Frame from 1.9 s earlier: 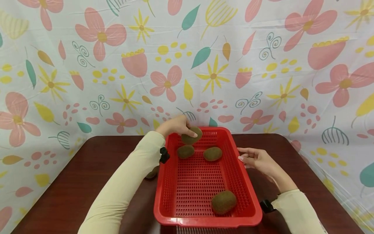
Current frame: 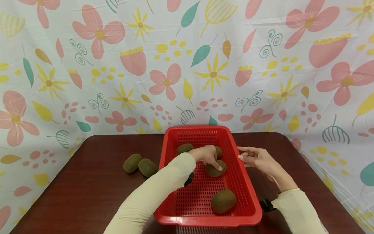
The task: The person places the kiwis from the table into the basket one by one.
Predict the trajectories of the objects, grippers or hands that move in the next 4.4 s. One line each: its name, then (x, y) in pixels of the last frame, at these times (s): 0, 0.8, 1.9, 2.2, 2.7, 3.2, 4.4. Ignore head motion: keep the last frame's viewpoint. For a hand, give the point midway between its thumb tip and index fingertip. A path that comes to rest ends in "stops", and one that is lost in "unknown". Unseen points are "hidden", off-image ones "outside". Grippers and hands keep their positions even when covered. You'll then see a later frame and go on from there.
left hand: (222, 166) (219, 161) (177, 134) (160, 142) (144, 153) (139, 156) (139, 160)

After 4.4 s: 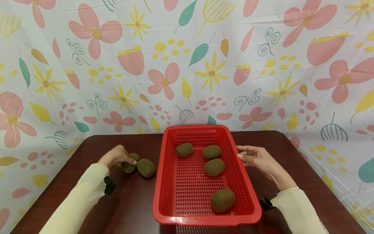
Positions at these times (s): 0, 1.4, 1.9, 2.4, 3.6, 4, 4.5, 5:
brown kiwi: (130, 163) (143, 138) (156, 131) (180, 133) (213, 164) (217, 170) (218, 178) (219, 182)
left hand: (138, 160) (151, 135) (160, 130) (187, 134) (221, 160) (227, 171) (226, 178) (228, 179)

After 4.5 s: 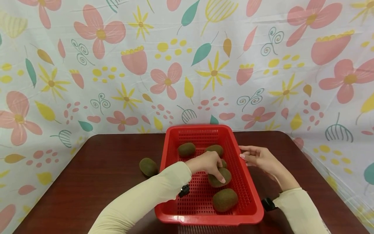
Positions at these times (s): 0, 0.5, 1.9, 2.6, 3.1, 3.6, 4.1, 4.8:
brown kiwi: (148, 167) (148, 167) (148, 167) (148, 167) (149, 168) (150, 168) (153, 165) (155, 163)
left hand: (228, 178) (230, 179) (189, 138) (161, 148) (152, 161) (151, 166) (157, 165) (162, 159)

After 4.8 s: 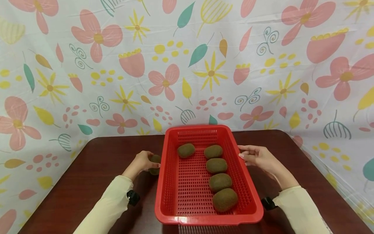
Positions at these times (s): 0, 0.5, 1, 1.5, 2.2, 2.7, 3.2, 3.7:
brown kiwi: (154, 164) (154, 165) (153, 159) (150, 145) (160, 131) (180, 129) (193, 137) (194, 151)
left hand: (162, 160) (162, 165) (159, 157) (157, 144) (167, 129) (188, 131) (200, 138) (201, 151)

